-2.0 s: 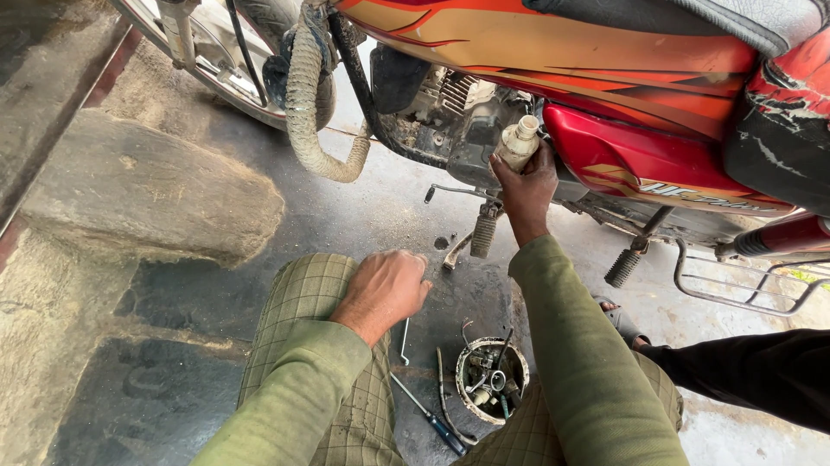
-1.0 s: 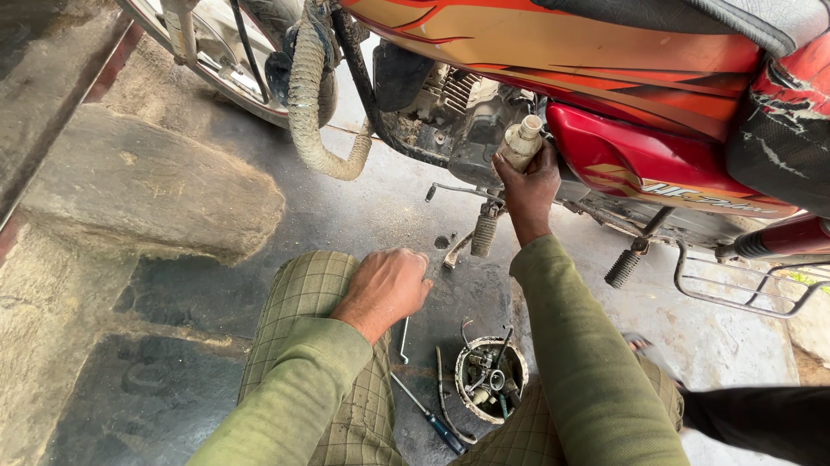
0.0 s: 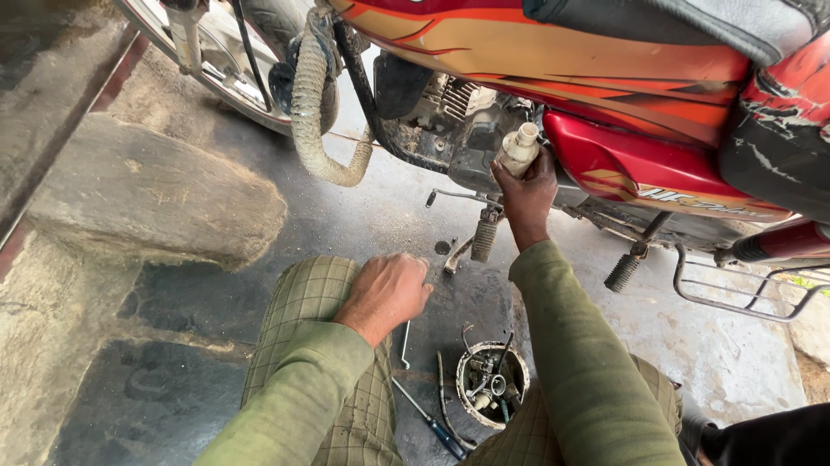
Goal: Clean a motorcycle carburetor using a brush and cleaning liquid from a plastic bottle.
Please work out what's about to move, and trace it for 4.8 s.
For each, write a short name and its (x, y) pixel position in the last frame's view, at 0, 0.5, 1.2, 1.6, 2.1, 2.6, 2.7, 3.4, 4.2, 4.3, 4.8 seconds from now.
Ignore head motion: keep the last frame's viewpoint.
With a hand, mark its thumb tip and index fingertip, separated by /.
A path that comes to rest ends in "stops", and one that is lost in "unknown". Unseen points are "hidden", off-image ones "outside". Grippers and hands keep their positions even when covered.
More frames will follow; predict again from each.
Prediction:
left hand: (429, 288)/(419, 274) (428, 284)/(415, 279) (428, 285)/(416, 276) (429, 285)/(416, 277) (428, 286)/(418, 276) (428, 286)/(418, 276) (428, 286)/(417, 276) (429, 286)/(415, 281) (462, 211)/(441, 224) (495, 153)/(472, 165) (514, 105)/(498, 119)

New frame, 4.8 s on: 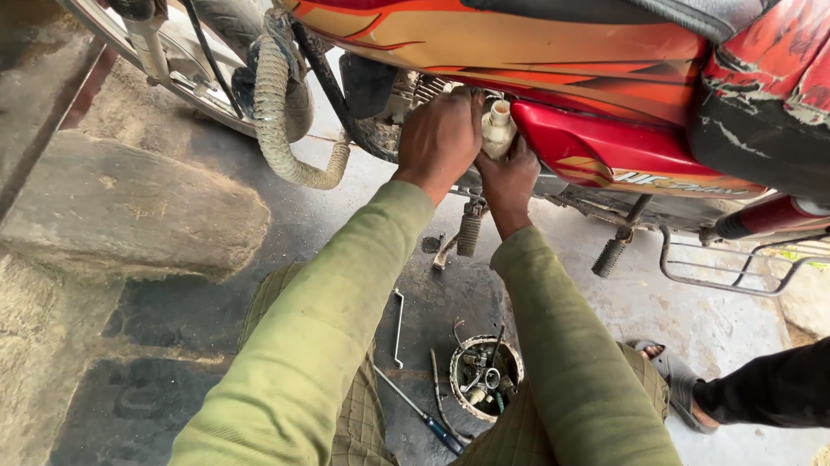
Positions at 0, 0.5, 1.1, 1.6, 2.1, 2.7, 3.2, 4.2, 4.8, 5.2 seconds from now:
off-white plastic squeeze bottle: (497, 131) (494, 123) (503, 138) (567, 258) (678, 376) (674, 401) (618, 392) (575, 364) (565, 344) (570, 324)
white pointed nozzle cap: (477, 395) (477, 395) (477, 395) (477, 395) (477, 395) (534, 370) (636, 326) (630, 341) (591, 315) (567, 314)
left hand: (479, 97)/(465, 112) (473, 92)/(479, 107) (477, 88)/(476, 104) (493, 107)/(491, 122) (485, 364)/(486, 367) (476, 400)/(472, 398) (637, 346)/(637, 326) (617, 363)/(653, 330) (579, 329)/(586, 298) (571, 314)/(591, 282)
right hand: (470, 144)/(500, 127) (478, 134)/(498, 118) (480, 158)/(510, 127) (539, 281)/(570, 242) (647, 392)/(687, 349) (643, 417)/(687, 379) (592, 411)/(624, 366) (554, 381)/(577, 337) (564, 356)/(580, 298) (593, 335)/(604, 271)

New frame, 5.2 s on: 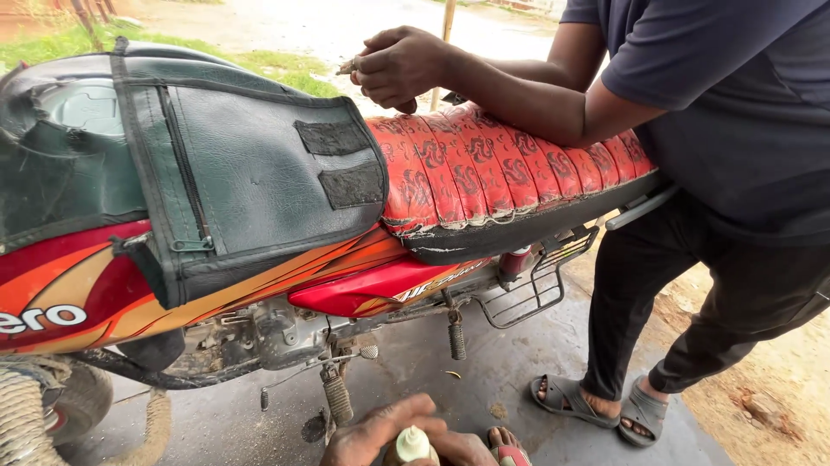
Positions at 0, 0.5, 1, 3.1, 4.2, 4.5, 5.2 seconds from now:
off-white plastic squeeze bottle: (412, 457) (418, 454) (401, 453) hidden hidden (443, 446) outside
white pointed nozzle cap: (412, 443) (381, 395) (373, 414) hidden hidden (424, 402) outside
left hand: (413, 442)/(420, 394) (391, 410)/(393, 368) (386, 429)/(392, 394) unknown
right hand: (429, 457)/(416, 384) outside/(397, 447) (440, 440)/(398, 443) (364, 66)/(350, 80) (375, 57)/(365, 76) (451, 419)/(422, 434) (586, 465)/(534, 445)

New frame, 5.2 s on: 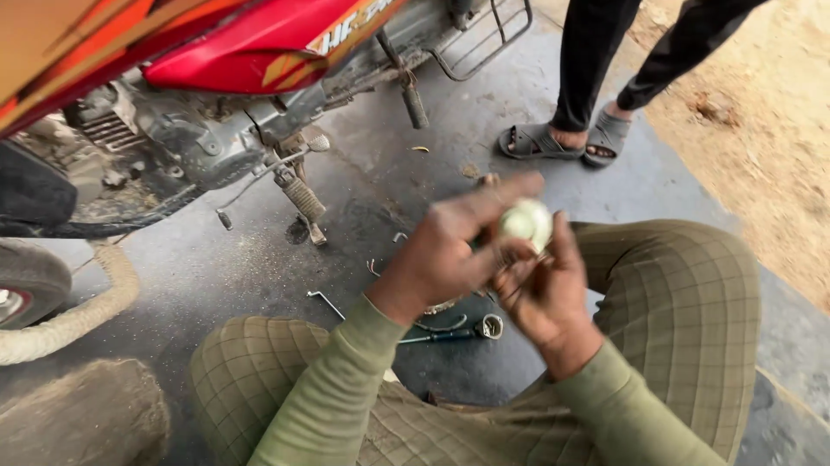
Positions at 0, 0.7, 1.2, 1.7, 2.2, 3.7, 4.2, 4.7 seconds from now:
off-white plastic squeeze bottle: (521, 236) (653, 154) (634, 185) (590, 245) (610, 254) (645, 254) hidden hidden
white pointed nozzle cap: (524, 221) (582, 177) (565, 205) (511, 242) (510, 253) (537, 257) hidden hidden
metal carburetor with attached hoses: hidden (433, 262) (448, 259) (471, 248) (454, 263) (454, 253) (468, 260) (480, 267)
left hand: (517, 232)/(521, 180) (440, 272)/(426, 248) (445, 275)/(438, 251) (468, 273)/(460, 228) (442, 288)/(442, 253) (453, 278)/(442, 238) (480, 282)/(480, 258) (486, 294)/(481, 235)
right hand: (567, 209)/(513, 204) (676, 147)/(656, 131) (635, 195)/(649, 157) (564, 267)/(614, 196) (592, 282)/(648, 210) (622, 284)/(675, 207) unknown

